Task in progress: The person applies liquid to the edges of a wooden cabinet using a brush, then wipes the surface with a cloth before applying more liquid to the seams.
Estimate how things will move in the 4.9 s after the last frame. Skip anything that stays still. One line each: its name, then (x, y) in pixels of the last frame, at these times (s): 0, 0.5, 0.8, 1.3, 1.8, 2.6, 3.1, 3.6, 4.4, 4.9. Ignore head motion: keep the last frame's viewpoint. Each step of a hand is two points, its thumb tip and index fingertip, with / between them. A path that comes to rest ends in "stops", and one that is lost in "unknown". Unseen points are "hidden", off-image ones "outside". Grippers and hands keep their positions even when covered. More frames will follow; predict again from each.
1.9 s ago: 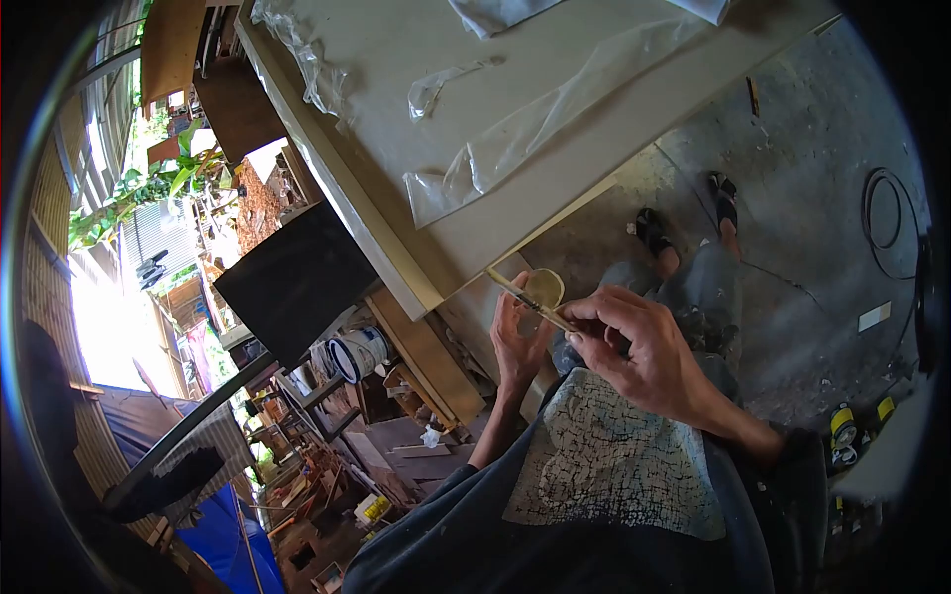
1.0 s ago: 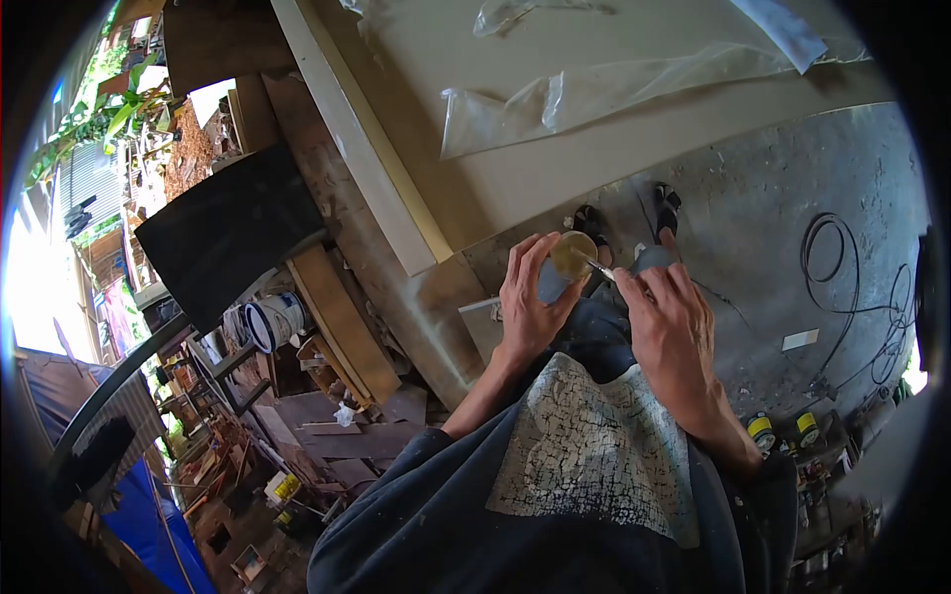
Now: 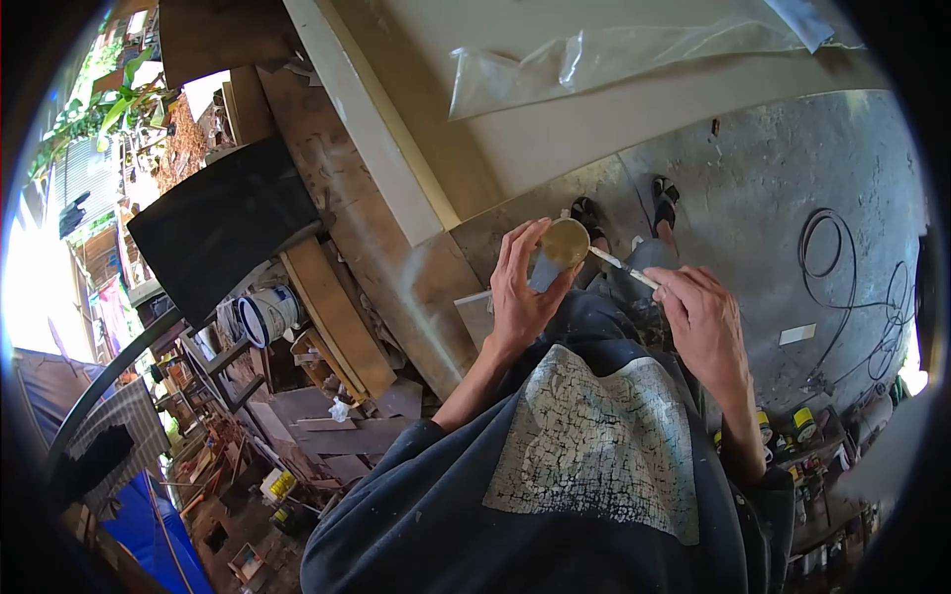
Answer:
small clear plastic cup: (562, 247) (575, 246) (533, 255) (499, 265) (492, 262) (499, 262) stops
thin paintbrush: (630, 270) (646, 261) (624, 261) (556, 255) (542, 253) (536, 257) stops
left hand: (573, 268)/(549, 221) (576, 269)/(557, 221) (545, 278)/(518, 235) (516, 275)/(485, 244) (508, 278)/(477, 247) (510, 284)/(484, 256) stops
right hand: (665, 290)/(654, 271) (676, 282)/(666, 260) (644, 274)/(638, 258) (564, 269)/(564, 248) (555, 273)/(555, 250) (550, 279)/(551, 256) (553, 278)/(552, 256) (559, 282)/(557, 255) (554, 280)/(554, 258) (559, 288)/(557, 260)

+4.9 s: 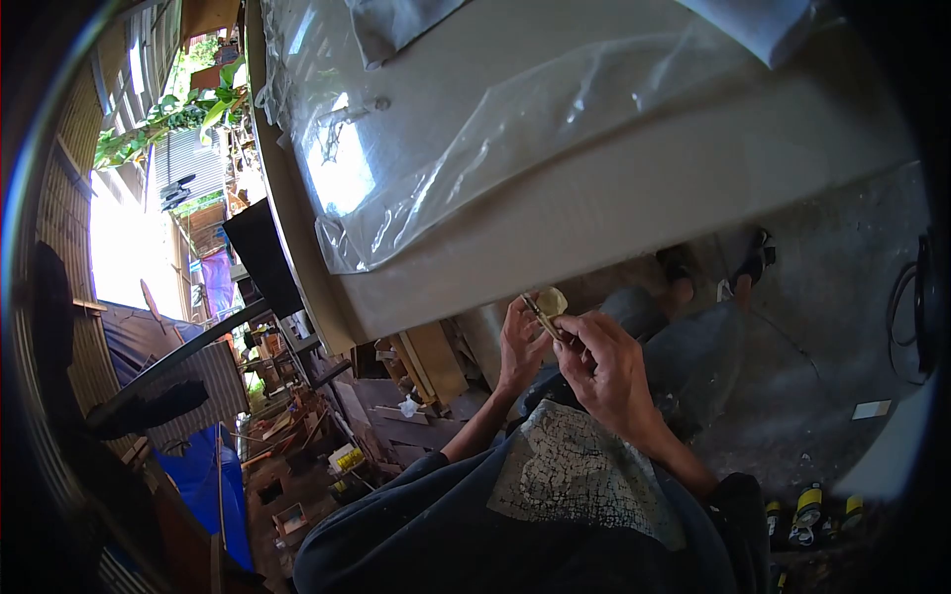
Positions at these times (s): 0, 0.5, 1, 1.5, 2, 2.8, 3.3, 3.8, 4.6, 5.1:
small clear plastic cup: (548, 304) (549, 305) (548, 304) (547, 303) (548, 306) (548, 308) (552, 307) (599, 312) (701, 432) (761, 486)
thin paintbrush: (544, 319) (550, 307) (539, 313) (551, 296) (556, 294) (568, 291) (614, 309) (780, 316) (863, 321) (865, 430)
left hand: (555, 327)/(537, 294) (555, 328)/(537, 294) (556, 329)/(539, 293) (557, 326)/(537, 293) (557, 327)/(539, 294) (557, 328)/(538, 294) (566, 324)/(544, 294) (613, 330)/(585, 305) (723, 435)/(687, 428) (780, 483)/(748, 486)
right hand: (563, 344)/(563, 320) (569, 338)/(568, 314) (564, 339)/(562, 315) (572, 333)/(572, 310) (576, 328)/(577, 305) (586, 320)/(585, 298) (629, 334)/(631, 316) (798, 336)/(798, 318) (883, 315)/(876, 309) (886, 420)/(879, 417)

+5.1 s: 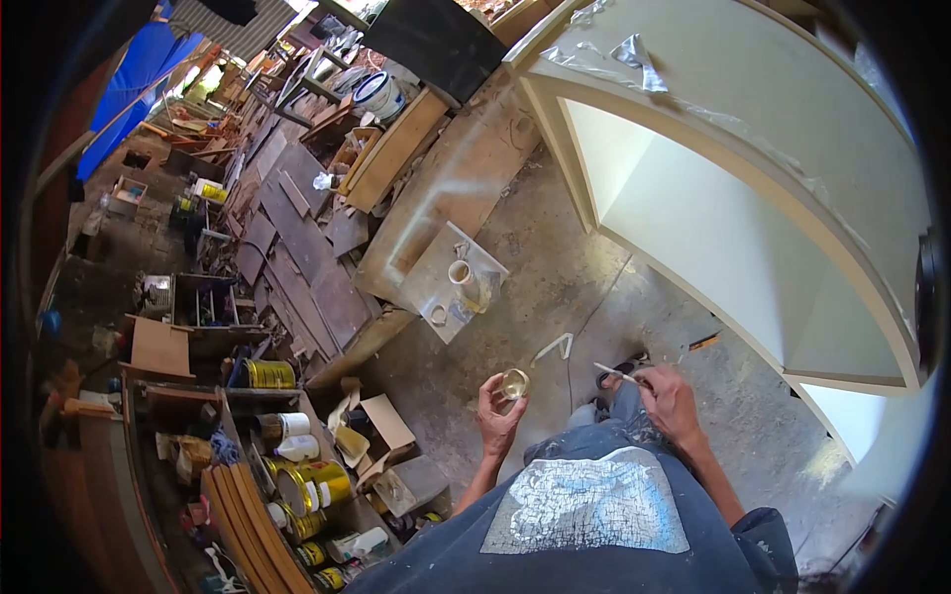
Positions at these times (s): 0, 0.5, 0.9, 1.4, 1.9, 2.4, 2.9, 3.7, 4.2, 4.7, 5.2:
small clear plastic cup: (511, 386) (523, 453) (622, 471) (637, 475) (640, 454) (627, 397) (574, 364) (584, 221) (602, 204) (562, 186) (519, 189)
thin paintbrush: (624, 376) (641, 426) (755, 429) (748, 432) (720, 446) (667, 411) (597, 367) (626, 214) (643, 204) (602, 206) (561, 205)
left hand: (525, 398)/(503, 377) (542, 460)/(513, 445) (637, 480)/(609, 463) (651, 486)/(623, 468) (655, 466)/(626, 444) (639, 414)/(610, 384) (583, 382)/(556, 348) (591, 241)/(570, 202) (602, 222)/(596, 185) (557, 201)/(566, 172) (516, 202)/(521, 180)
right hand: (644, 387)/(640, 378) (664, 433)/(660, 425) (769, 435)/(764, 427) (765, 438)/(761, 430) (737, 453)/(733, 442) (701, 416)/(694, 408) (633, 372)/(621, 366) (650, 212)/(649, 210) (669, 211)/(666, 205) (613, 214)/(614, 209) (562, 210)/(565, 209)

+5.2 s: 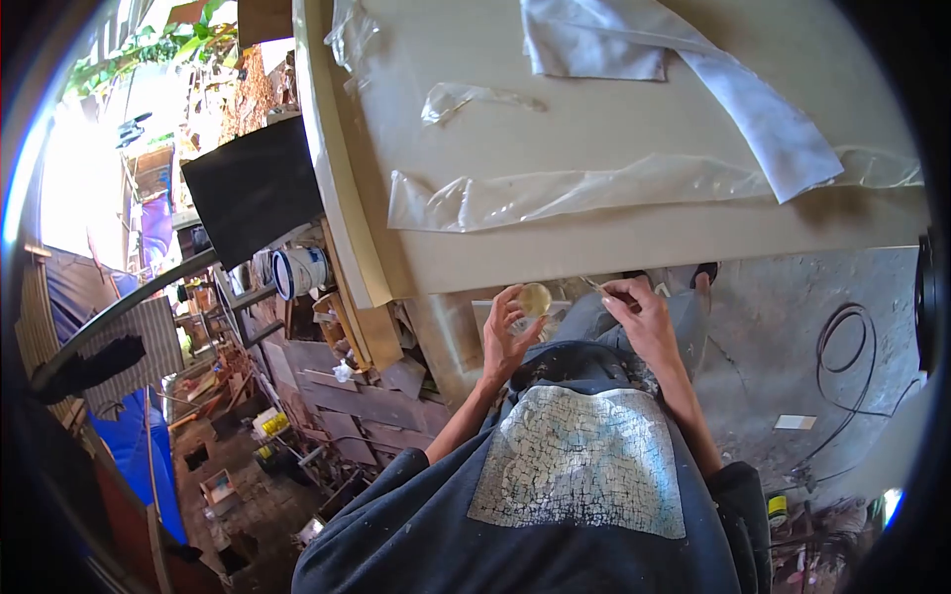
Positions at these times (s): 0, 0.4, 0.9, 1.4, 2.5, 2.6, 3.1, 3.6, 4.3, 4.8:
small clear plastic cup: (532, 301) (507, 304) (502, 308) (505, 306) (505, 308) (504, 308) (506, 308) (507, 310) (534, 298) (545, 298)
thin paintbrush: (602, 291) (591, 290) (596, 295) (591, 289) (585, 287) (585, 286) (586, 289) (583, 287) (569, 311) (571, 306)
left hand: (545, 319)/(522, 287) (520, 317)/(498, 289) (518, 317)/(496, 290) (516, 319)/(494, 294) (517, 323)/(495, 297) (518, 324)/(495, 297) (519, 323)/(496, 298) (519, 325)/(496, 299) (544, 315)/(521, 281) (553, 314)/(532, 282)
right hand: (610, 299)/(608, 290) (582, 291)/(585, 279) (581, 283)/(584, 271) (577, 284)/(579, 273) (573, 287)/(575, 275) (573, 286)/(575, 274) (571, 287)/(573, 275) (570, 289)/(571, 276) (594, 323)/(590, 311) (591, 324)/(592, 318)

